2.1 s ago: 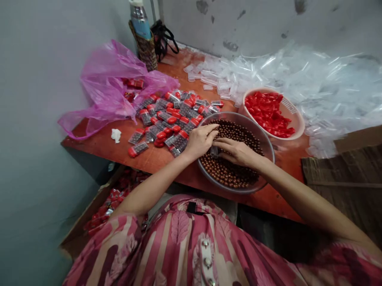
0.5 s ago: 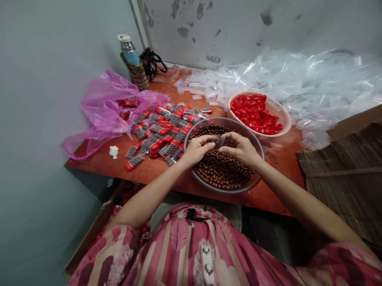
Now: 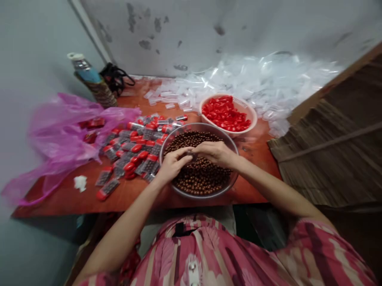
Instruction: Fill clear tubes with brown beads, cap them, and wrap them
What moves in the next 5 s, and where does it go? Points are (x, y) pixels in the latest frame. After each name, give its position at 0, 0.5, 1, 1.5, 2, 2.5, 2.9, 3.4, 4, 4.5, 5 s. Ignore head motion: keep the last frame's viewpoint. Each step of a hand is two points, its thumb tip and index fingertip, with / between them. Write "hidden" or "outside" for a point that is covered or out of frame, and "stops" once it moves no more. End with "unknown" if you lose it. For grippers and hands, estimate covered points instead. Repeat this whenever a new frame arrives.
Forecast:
red plastic cap: hidden hidden (240, 110) (191, 150) (187, 151) (188, 152) (192, 153) (197, 155) (198, 153) (190, 150) (185, 151)
left hand: (193, 156)/(194, 149) (191, 152)/(192, 148) (190, 152)/(192, 148) (192, 158)/(197, 151) (191, 159)/(196, 154) (191, 160)/(194, 161) (188, 156)/(193, 151) (185, 150)/(187, 143) (185, 152)/(187, 144) (189, 153)/(192, 148) (189, 156)/(193, 149)

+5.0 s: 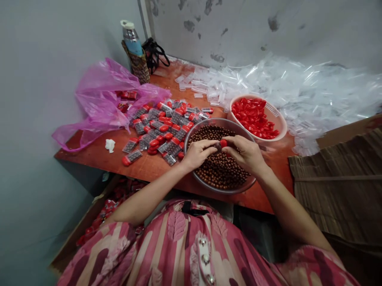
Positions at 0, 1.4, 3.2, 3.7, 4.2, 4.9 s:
clear plastic tube: (218, 147) (211, 143) hidden hidden hidden hidden
clear plastic tube: hidden hidden hidden (301, 126) (209, 153) (221, 146)
left hand: (217, 149)/(220, 144) (212, 145)/(214, 140) (202, 142)/(205, 136) (204, 142)/(206, 139) (200, 141)/(206, 138) (221, 150)/(222, 145)
right hand: (226, 148)/(224, 141) (232, 144)/(231, 138) unknown

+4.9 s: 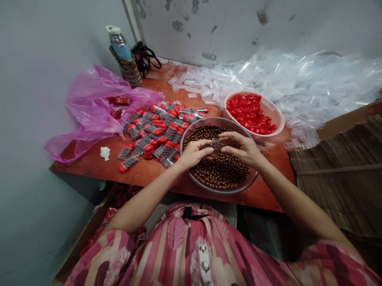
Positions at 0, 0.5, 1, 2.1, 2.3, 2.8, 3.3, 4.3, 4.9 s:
clear plastic tube: (216, 145) (206, 144) (208, 147) (212, 146) (212, 148) (209, 143) (212, 147) hidden (164, 125)
red plastic cap: hidden hidden hidden (217, 142) (217, 146) (214, 139) (221, 144) hidden (172, 123)
left hand: (216, 150)/(218, 144) (210, 147)/(212, 140) (212, 147)/(213, 143) (212, 151)/(215, 145) (211, 151)/(215, 147) (208, 145)/(211, 139) (210, 150)/(214, 143) (178, 123)/(177, 108) (202, 140)/(203, 134)
right hand: (221, 151)/(218, 138) (222, 147)/(216, 128) (259, 118)/(264, 116) (219, 148)/(211, 139) (220, 151)/(209, 141) (218, 144)/(213, 129) (230, 136)/(219, 138) (294, 120)/(286, 121) unknown

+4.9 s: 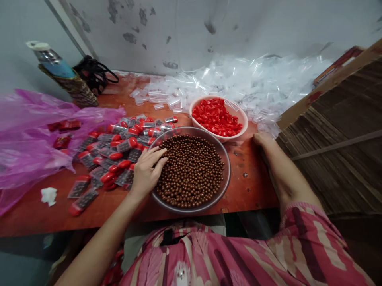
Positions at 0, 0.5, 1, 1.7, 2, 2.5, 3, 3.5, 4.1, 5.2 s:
clear plastic tube: hidden hidden (186, 152) (175, 159) (181, 158) (184, 162) (173, 160) (172, 161) (181, 164) (171, 164)
red plastic cap: hidden hidden hidden hidden hidden hidden hidden hidden (188, 152) (182, 158)
left hand: (165, 158)/(167, 151) (165, 158)/(167, 153) (154, 155)/(160, 148) (166, 162)/(165, 147) (176, 163)/(181, 154) (177, 164)/(180, 155) (172, 160)/(175, 154) (167, 160)/(176, 153) (180, 167)/(185, 157) (172, 166)/(176, 155)

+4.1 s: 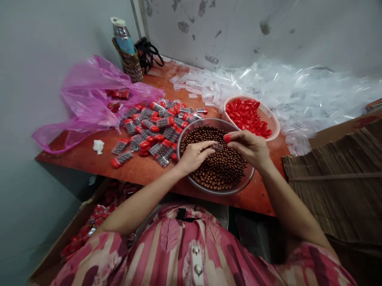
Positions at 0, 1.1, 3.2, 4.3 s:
clear plastic tube: (215, 148) (208, 145) hidden hidden
red plastic cap: (227, 138) (220, 142) hidden hidden
clear plastic tube: hidden hidden (294, 123) (214, 145)
left hand: (215, 150)/(220, 143) (211, 146)/(213, 139) (198, 138)/(201, 131) (215, 147)/(216, 141)
right hand: (229, 145)/(228, 139) (234, 143)/(230, 136) (286, 124)/(287, 116) (220, 152)/(222, 140)

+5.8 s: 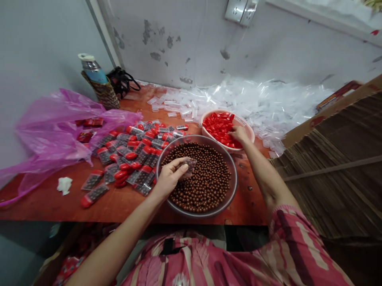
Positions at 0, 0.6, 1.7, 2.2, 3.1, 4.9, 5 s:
red plastic cap: hidden (199, 162) (193, 164) (194, 170) (197, 167) hidden hidden
left hand: (190, 165)/(190, 160) (186, 166)/(189, 156) (188, 171)/(192, 164) (189, 176)/(193, 171) (189, 173)/(193, 164) (176, 161)/(179, 151) (176, 161)/(178, 152)

